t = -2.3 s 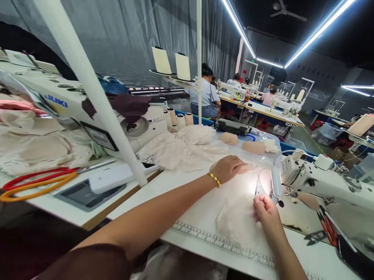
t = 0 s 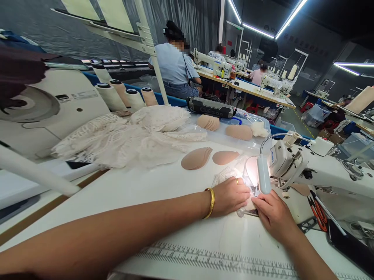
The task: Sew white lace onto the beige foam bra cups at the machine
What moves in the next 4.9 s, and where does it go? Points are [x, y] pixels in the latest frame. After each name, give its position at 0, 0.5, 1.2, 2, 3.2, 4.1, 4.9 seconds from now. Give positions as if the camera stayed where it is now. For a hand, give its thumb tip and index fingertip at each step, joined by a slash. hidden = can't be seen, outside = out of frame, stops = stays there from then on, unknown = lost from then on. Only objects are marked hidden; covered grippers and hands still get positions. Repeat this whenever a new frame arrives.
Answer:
white lace piece: [234, 180] [243, 169] [245, 166] [245, 164] [220, 222] [228, 227] [247, 237]
beige foam bra cup: [248, 196] [250, 183] [252, 178] [252, 176] [225, 227] [234, 231] [253, 217]
left hand: [247, 202]/[243, 202] [252, 193]/[251, 194] [249, 187]/[251, 191] [245, 185]/[253, 192] [219, 224]/[225, 210] [229, 216]/[235, 212] [233, 215]/[239, 227]
right hand: [260, 204]/[251, 203] [263, 200]/[257, 201] [264, 198]/[257, 197] [266, 200]/[257, 197] [234, 242]/[239, 220] [245, 226]/[254, 203] [262, 199]/[255, 204]

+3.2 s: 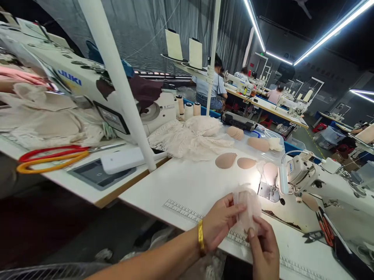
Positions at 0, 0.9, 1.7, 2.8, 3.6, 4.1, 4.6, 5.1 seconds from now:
white lace piece: [245, 208] [251, 214] [262, 230] [267, 225] [267, 214] [269, 207] [265, 201] [266, 197]
beige foam bra cup: [250, 212] [255, 218] [267, 215] [270, 208] [269, 199] [269, 193] [265, 192] [266, 194]
left hand: [250, 205]/[250, 200] [257, 201]/[257, 203] [250, 211]/[255, 220] [256, 206]/[258, 211] [256, 196]/[259, 200] unknown
right hand: [255, 226]/[257, 213] [263, 216]/[268, 203] [275, 201]/[268, 205] [282, 206]/[272, 204] [284, 208]/[273, 206] [287, 200]/[279, 194] [274, 207]/[271, 198] [283, 206]/[274, 207]

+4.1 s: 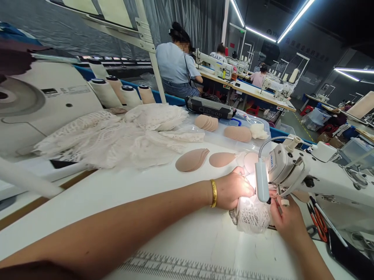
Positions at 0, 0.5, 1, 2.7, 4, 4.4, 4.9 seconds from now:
white lace piece: [254, 213] [247, 207] [249, 200] [252, 202] [252, 195] stops
beige foam bra cup: [252, 194] [247, 195] [249, 196] [248, 202] [249, 192] stops
right hand: [274, 201]/[265, 195] [259, 215]/[254, 204] [270, 207]/[260, 210] [263, 208]/[254, 202] [263, 204]/[257, 194] [270, 202]/[266, 197] [272, 199]/[270, 197]

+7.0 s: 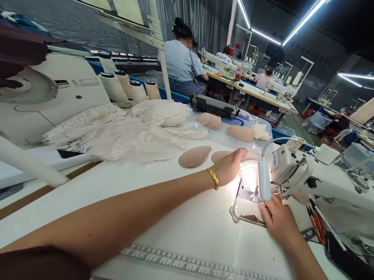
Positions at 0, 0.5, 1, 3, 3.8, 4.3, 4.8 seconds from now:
white lace piece: [250, 179] [248, 189] [250, 193] hidden hidden hidden hidden
beige foam bra cup: [250, 177] [248, 189] [250, 191] hidden hidden hidden hidden
lace-covered foam bra cup: [249, 158] [236, 168] [223, 179] hidden hidden hidden hidden
black thread snips: [309, 234] [309, 234] [309, 234] [309, 234] [309, 234] [309, 234] [302, 240]
white lace piece: hidden hidden hidden [151, 134] [213, 231] [214, 251] [171, 247]
white lace piece: hidden hidden hidden [123, 145] [183, 246] [192, 268] [154, 254]
right hand: [262, 206]/[259, 200] [262, 205]/[258, 203] [263, 205]/[259, 202] [192, 244]/[225, 194] [230, 224]/[233, 221] [227, 250]/[225, 240] [309, 239]/[298, 230]

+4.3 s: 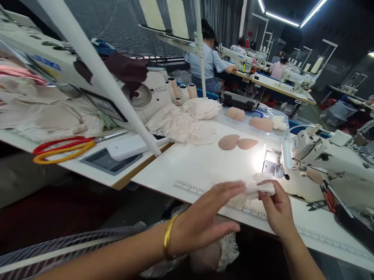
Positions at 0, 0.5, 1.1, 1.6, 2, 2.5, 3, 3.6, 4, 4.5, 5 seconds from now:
black thread snips: [317, 205] [310, 206] [261, 186] [309, 179] stops
white lace piece: [251, 193] [228, 186] [237, 201] [249, 187] [243, 188] [242, 202] [244, 193] [244, 193] [250, 199] [256, 184] [260, 175]
white lace piece: [240, 199] [218, 189] [229, 205] [214, 152] stops
beige foam bra cup: [228, 142] [228, 142] [228, 142] [228, 142] [228, 142] [228, 142] [229, 142] [251, 185] [251, 190] [260, 183] [266, 177]
left hand: [238, 234]/[244, 204] [244, 172]/[244, 181] [267, 200]/[264, 194] [234, 170]/[231, 171] [242, 196]/[243, 192] [247, 190]/[239, 194] [233, 146]/[231, 143] [251, 168]/[249, 167] [256, 189]/[253, 181] [258, 178]/[255, 183] [261, 178]/[257, 181]
right hand: [260, 192]/[256, 189] [316, 205]/[307, 199] [264, 189]/[262, 191] [288, 196]/[286, 186] [247, 198]/[244, 199] [261, 191]/[259, 195] [262, 175]/[258, 181] [262, 176]/[258, 179] [269, 186]/[266, 188] [267, 181]/[259, 181] [278, 185]/[266, 183]

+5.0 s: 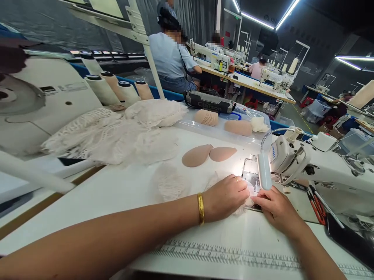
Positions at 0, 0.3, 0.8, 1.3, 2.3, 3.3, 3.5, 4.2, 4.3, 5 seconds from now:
white lace piece: [241, 194] [240, 194] [248, 195] [250, 189] [242, 208] [224, 229] [229, 229] [247, 219] [247, 246] [254, 229]
beige foam bra cup: [248, 196] [250, 196] [252, 196] [254, 185] [246, 207] [225, 246] [229, 242] [250, 227] [260, 247] [257, 203]
left hand: [243, 197]/[238, 202] [245, 197]/[242, 200] [248, 198]/[243, 198] [252, 191]/[251, 191] [230, 203]/[242, 192] [225, 205]/[230, 206] [228, 201]/[231, 206] [247, 256]/[251, 241] [240, 256]/[240, 254] [241, 207]/[244, 215]
right hand: [264, 202]/[250, 202] [265, 202]/[251, 203] [262, 198]/[254, 197] [265, 194]/[258, 196] [248, 202]/[252, 184] [244, 234]/[257, 206] [246, 231]/[259, 204] [253, 236]/[266, 198] unknown

